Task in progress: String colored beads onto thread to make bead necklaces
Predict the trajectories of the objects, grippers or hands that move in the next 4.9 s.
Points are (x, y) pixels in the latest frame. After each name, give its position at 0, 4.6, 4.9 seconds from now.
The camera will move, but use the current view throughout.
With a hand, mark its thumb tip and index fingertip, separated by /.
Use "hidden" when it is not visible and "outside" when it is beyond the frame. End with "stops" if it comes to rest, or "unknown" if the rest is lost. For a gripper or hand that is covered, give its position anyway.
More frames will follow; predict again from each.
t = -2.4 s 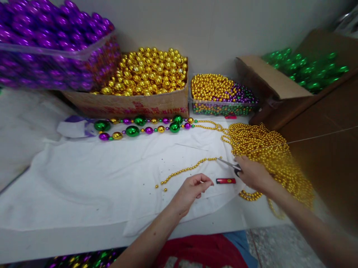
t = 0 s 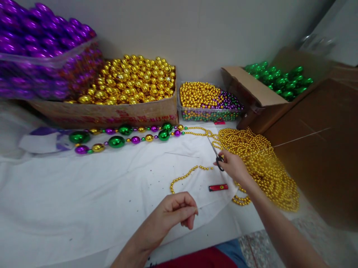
black-handled scissors: (216, 155) (208, 151) (208, 151)
thin white thread: (197, 214) (275, 134) (224, 232)
left hand: (196, 209)/(194, 216) (224, 211)/(220, 217) (208, 201)/(207, 211)
right hand: (215, 162)/(217, 158) (325, 54)/(268, 86) (219, 232)/(209, 209)

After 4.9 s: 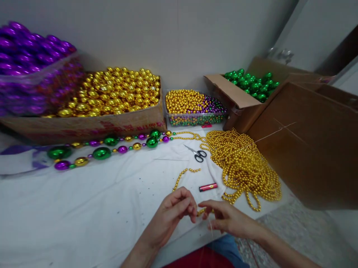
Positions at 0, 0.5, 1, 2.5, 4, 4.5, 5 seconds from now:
short gold bead strand: (181, 174) (181, 174) (181, 174) (170, 185) (210, 176) (213, 188) hidden
thin white thread: (210, 227) (193, 206) (212, 183) (89, 215) (102, 217) (118, 221) (128, 180)
left hand: (192, 198)/(192, 208) (180, 192)/(179, 201) (211, 175)/(209, 178) unknown
right hand: (208, 229)/(198, 209) (221, 211)/(214, 202) (240, 182)/(237, 178) (168, 198)/(161, 191) (177, 186)/(173, 191) (186, 187)/(181, 191) (196, 174)/(194, 174)

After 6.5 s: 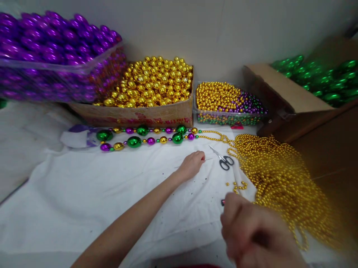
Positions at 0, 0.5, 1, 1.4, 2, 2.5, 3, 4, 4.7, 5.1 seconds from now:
thin white thread: hidden (214, 184) (214, 187) (211, 188) (209, 189) (208, 192) (206, 190) (204, 191) stops
left hand: (204, 161)/(204, 163) (211, 187)/(212, 185) (211, 193)/(213, 188) (209, 196)/(211, 190) (205, 196)/(209, 192) (206, 199)/(208, 195) (204, 198)/(208, 194) (201, 198)/(205, 194) (201, 201)/(203, 197) (201, 201)/(203, 198)

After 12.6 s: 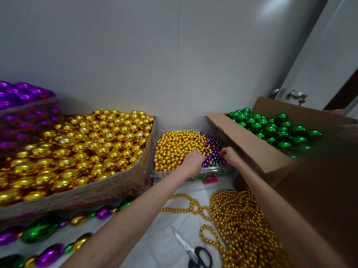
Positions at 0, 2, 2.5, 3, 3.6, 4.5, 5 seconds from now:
handful of small green beads: hidden hidden hidden (207, 145) (192, 171) (153, 234) (151, 258)
right hand: (218, 156)/(220, 155) (220, 153)/(221, 153) (220, 154)/(221, 154) (213, 160)/(214, 159) (212, 162)/(213, 162) (210, 156)/(211, 155) (209, 165)/(211, 162)

